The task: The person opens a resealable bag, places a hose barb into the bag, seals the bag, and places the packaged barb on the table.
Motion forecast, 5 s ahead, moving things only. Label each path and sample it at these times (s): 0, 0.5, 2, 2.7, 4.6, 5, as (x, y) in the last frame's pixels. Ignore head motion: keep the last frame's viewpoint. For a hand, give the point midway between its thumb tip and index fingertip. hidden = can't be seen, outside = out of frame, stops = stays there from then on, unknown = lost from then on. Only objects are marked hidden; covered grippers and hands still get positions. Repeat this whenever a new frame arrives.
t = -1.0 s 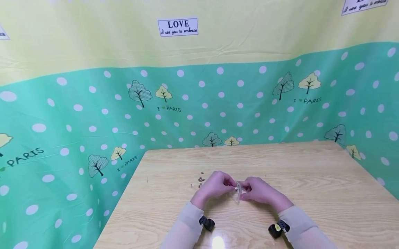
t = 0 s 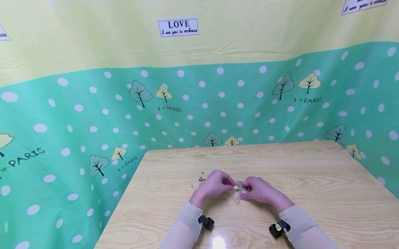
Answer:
left hand: (232, 190) (227, 187) (198, 184) (198, 188) stops

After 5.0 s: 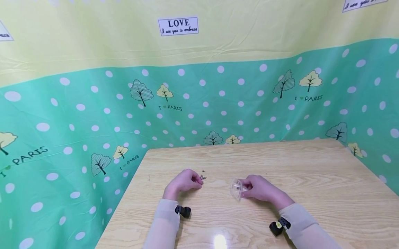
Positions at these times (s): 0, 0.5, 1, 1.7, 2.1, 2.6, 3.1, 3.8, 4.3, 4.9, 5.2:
small metal hose barb: (202, 185) (202, 185) (203, 185) (208, 185) (218, 185) (234, 185) (238, 188) (237, 187) hidden hidden hidden
left hand: (199, 188) (199, 188) (200, 187) (205, 187) (216, 185) (231, 187) (235, 189) (233, 189) (229, 187) (215, 184) (206, 181)

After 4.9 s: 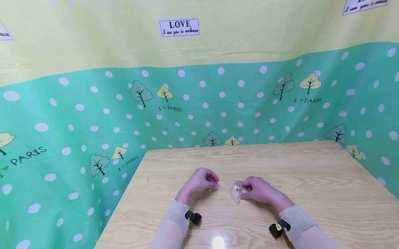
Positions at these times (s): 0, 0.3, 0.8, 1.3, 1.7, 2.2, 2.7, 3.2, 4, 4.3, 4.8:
left hand: (215, 186) (206, 183) (198, 184) (200, 187) stops

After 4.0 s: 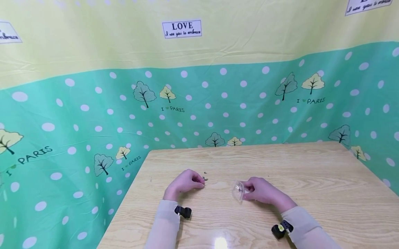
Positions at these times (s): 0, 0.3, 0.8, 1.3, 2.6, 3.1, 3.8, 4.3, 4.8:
small metal hose barb: (204, 185) (204, 185) (207, 186) (212, 185) (238, 190) (239, 189) hidden hidden hidden
left hand: (201, 187) (201, 187) (204, 188) (209, 186) (235, 192) (237, 187) (237, 187) (234, 188) (226, 185)

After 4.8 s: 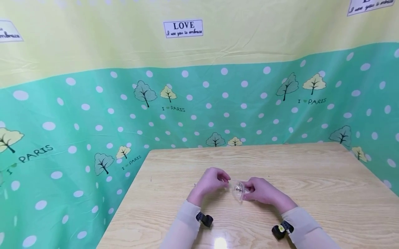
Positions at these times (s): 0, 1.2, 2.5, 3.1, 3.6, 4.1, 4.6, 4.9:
left hand: (227, 185) (197, 180) (200, 183) stops

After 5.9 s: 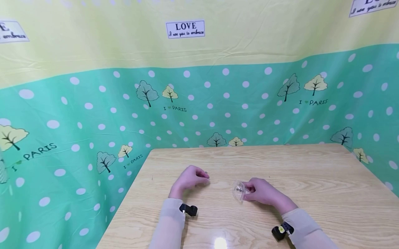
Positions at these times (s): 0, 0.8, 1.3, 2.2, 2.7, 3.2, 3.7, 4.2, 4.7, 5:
small metal hose barb: (209, 181) (229, 186) (239, 190) (240, 191) hidden hidden hidden hidden hidden hidden
left hand: (207, 182) (227, 187) (236, 191) (237, 193) (236, 192) (232, 189) (227, 187) (217, 181) (206, 177) (202, 179)

